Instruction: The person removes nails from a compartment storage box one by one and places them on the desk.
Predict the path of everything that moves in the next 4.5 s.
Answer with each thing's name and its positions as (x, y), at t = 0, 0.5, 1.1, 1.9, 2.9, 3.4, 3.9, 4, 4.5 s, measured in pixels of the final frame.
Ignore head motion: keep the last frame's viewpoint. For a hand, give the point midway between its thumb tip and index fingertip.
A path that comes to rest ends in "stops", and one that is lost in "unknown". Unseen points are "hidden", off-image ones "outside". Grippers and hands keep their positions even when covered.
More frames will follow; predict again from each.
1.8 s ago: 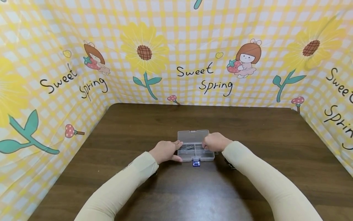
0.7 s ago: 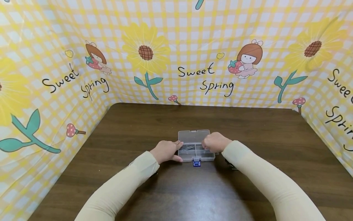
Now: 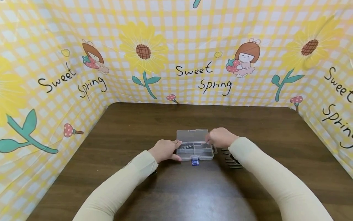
short silver nail: (208, 143) (223, 141) (240, 140) (237, 140) hidden hidden hidden hidden hidden
right hand: (202, 142) (221, 140) (237, 140) (235, 142) (226, 139) (214, 141) (202, 143) (200, 143) (198, 148)

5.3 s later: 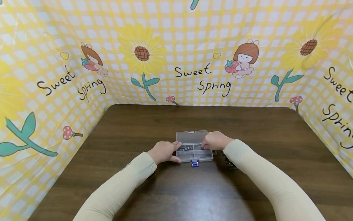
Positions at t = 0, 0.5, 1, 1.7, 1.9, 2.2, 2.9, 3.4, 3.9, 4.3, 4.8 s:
short silver nail: hidden hidden hidden hidden hidden hidden hidden hidden (202, 145) (206, 144) (229, 141)
right hand: (197, 148) (198, 148) (198, 149) (199, 147) (199, 147) (199, 147) (199, 145) (199, 147) (197, 147) (203, 145) (225, 142)

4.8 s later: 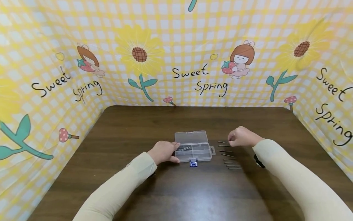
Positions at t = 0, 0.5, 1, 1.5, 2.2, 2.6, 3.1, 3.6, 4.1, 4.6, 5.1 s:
short silver nail: (227, 141) (238, 142) (236, 144) (235, 145) (235, 145) hidden hidden hidden hidden hidden hidden
right hand: (223, 142) (234, 142) (233, 145) (232, 146) (230, 143) (224, 140) (213, 140) (204, 142) (197, 142) (197, 146) (197, 149)

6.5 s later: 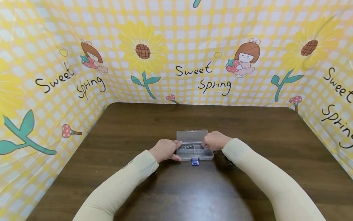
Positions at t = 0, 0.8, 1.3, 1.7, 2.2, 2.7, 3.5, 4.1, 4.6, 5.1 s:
short silver nail: hidden (203, 145) (213, 142) (226, 143) (237, 147) stops
right hand: (201, 146) (198, 146) (208, 142) (221, 142) (232, 147) (233, 148) (234, 148) (233, 145) (223, 135) (206, 136)

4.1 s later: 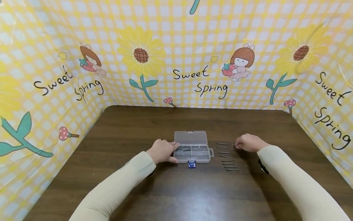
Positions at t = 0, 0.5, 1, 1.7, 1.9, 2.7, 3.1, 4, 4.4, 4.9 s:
long silver nail: hidden hidden hidden hidden hidden hidden hidden (184, 147) (189, 147) (202, 145)
right hand: (229, 147) (220, 137) (203, 138) (185, 144) (182, 146) (182, 149) (181, 149) (182, 148) (189, 146) (200, 144)

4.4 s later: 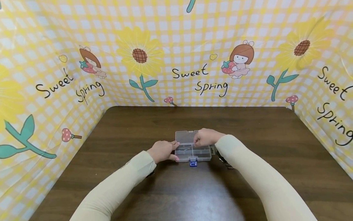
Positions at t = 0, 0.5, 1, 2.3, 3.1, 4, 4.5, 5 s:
long silver nail: (189, 146) (202, 144) (206, 143) (216, 143) (224, 142) (243, 141) (246, 144) (246, 144)
right hand: (189, 145) (200, 143) (205, 142) (215, 143) (223, 141) (241, 142) (244, 145) (244, 145)

